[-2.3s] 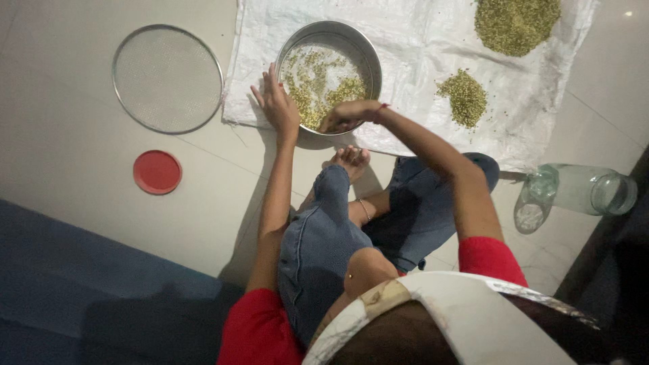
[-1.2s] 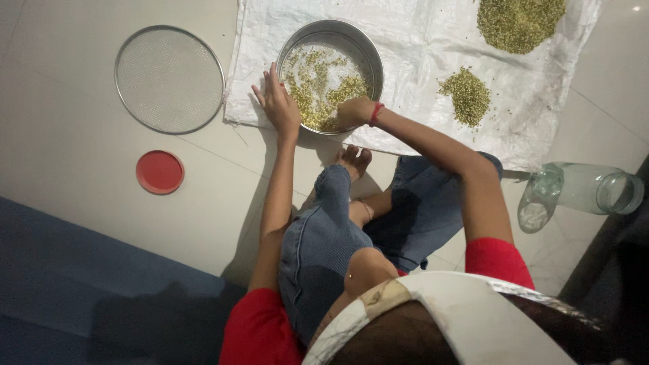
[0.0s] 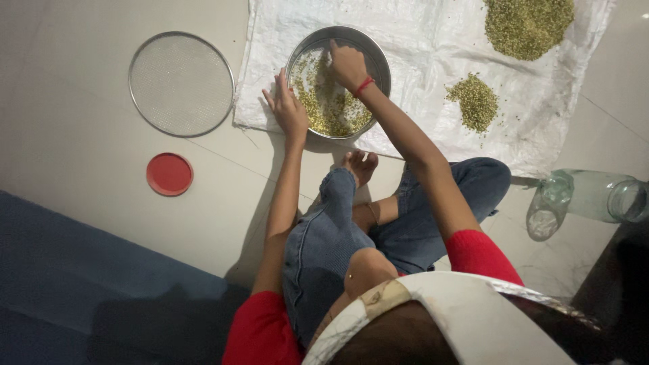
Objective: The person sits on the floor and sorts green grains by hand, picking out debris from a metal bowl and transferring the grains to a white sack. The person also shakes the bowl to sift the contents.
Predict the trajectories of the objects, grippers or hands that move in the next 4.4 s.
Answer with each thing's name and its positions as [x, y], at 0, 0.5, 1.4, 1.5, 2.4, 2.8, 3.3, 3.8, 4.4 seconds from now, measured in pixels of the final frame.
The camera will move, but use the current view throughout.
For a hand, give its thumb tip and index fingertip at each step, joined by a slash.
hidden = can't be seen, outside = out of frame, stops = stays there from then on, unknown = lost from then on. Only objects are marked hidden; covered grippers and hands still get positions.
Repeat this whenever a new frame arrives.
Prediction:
right hand: [334, 62]/[334, 39] [299, 75]/[289, 68] [333, 136]/[347, 132] [350, 134]/[357, 132] [351, 55]/[353, 53] [318, 63]/[310, 47] [329, 123]/[323, 121] [334, 122]/[323, 122] [326, 94]/[351, 81]

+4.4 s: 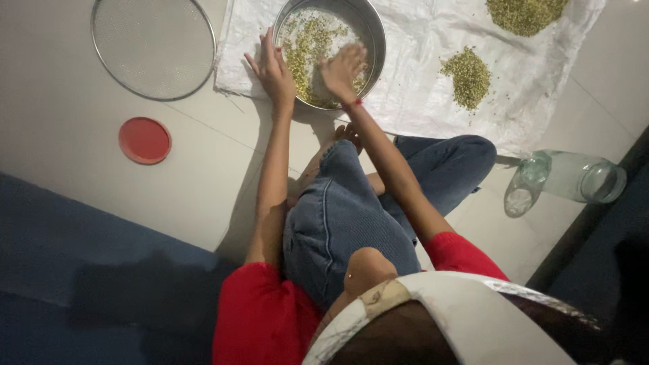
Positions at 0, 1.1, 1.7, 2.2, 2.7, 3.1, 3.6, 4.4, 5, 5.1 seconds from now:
right hand: [324, 55]/[352, 42] [338, 95]/[354, 93] [309, 44]/[288, 64] [348, 30]/[353, 14] [281, 67]/[280, 51] [301, 97]/[295, 90] [289, 59]/[279, 41] [346, 28]/[348, 28] [363, 52]/[366, 55] [363, 59]/[365, 62]

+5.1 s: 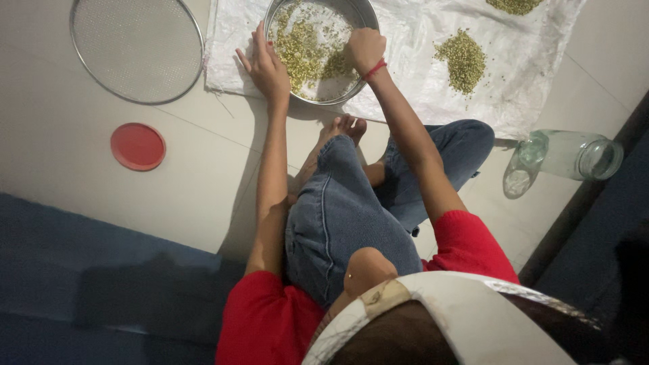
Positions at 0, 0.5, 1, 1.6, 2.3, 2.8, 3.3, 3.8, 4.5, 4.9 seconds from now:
right hand: [354, 42]/[356, 45] [342, 77]/[350, 76] [310, 93]/[315, 92] [285, 64]/[292, 72] [306, 37]/[327, 6] [316, 72]/[309, 69] [300, 13]/outside [288, 22]/[280, 13] [308, 37]/[306, 8] [316, 71]/[307, 69]

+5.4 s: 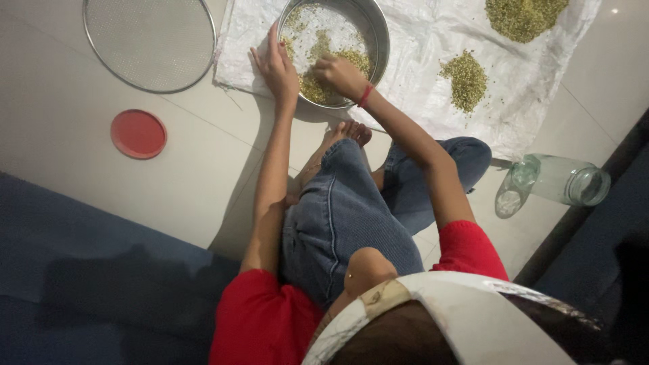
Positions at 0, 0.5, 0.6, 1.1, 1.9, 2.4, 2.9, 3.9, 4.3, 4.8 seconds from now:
left hand: [280, 47]/[274, 24] [281, 45]/[274, 23] [281, 44]/[274, 22] [280, 45]/[273, 22] [280, 45]/[274, 22] [280, 46]/[273, 22] [280, 46]/[273, 23] [279, 45]/[271, 22] [276, 47]/[268, 22] [274, 29]/[266, 8]
right hand: [317, 73]/[309, 71] [316, 61]/[313, 56] [315, 61]/[313, 59] [314, 50]/[322, 40] [335, 72]/[341, 63] [304, 64]/[321, 55] [327, 55]/[344, 54] [346, 40]/[353, 32] [359, 49]/[353, 43] [392, 53]/[396, 38]

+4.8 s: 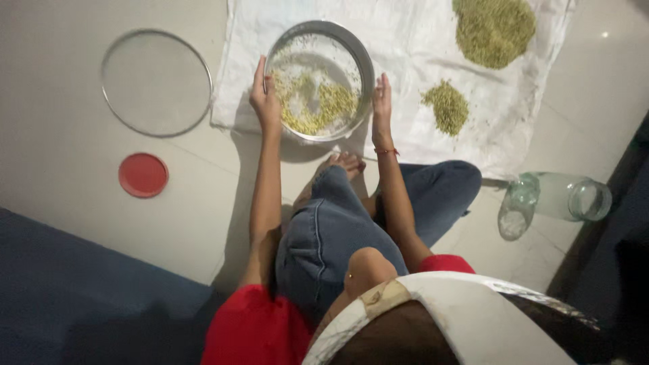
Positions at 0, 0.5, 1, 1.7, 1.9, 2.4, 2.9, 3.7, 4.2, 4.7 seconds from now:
round metal sieve bowl: [319, 81] [344, 94] [336, 80] [348, 83] [346, 84] [337, 89] [332, 94] [331, 85] [343, 84] [343, 80]
left hand: [268, 77]/[262, 61] [247, 78]/[248, 56] [256, 61]/[263, 39] [256, 68]/[264, 45] [259, 71]/[260, 44] [257, 74]/[269, 48] [258, 79]/[267, 52] [257, 73]/[268, 48] stops
right hand: [374, 89]/[378, 77] [383, 105]/[373, 104] [383, 95]/[382, 89] [387, 102]/[385, 94] [387, 102]/[384, 94] [383, 99]/[376, 96] [380, 103]/[371, 98] [377, 103]/[370, 95] [384, 101]/[380, 93] [386, 103]/[383, 95]

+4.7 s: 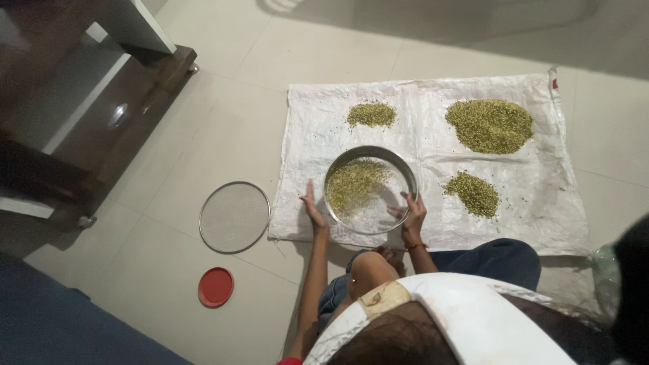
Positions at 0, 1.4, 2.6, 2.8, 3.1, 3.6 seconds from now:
round metal sieve bowl: [371, 190] [363, 197] [366, 197] [365, 199] [364, 199] [355, 201]
left hand: [298, 198]/[307, 180] [299, 206]/[310, 187] [288, 215]/[280, 198] [293, 212]/[284, 198] [308, 205]/[297, 191] [319, 206]/[306, 188]
right hand: [410, 196]/[407, 191] [408, 204]/[404, 200] [409, 208]/[405, 203] [408, 209]/[402, 205] [405, 208]/[403, 203] [397, 190]/[393, 189]

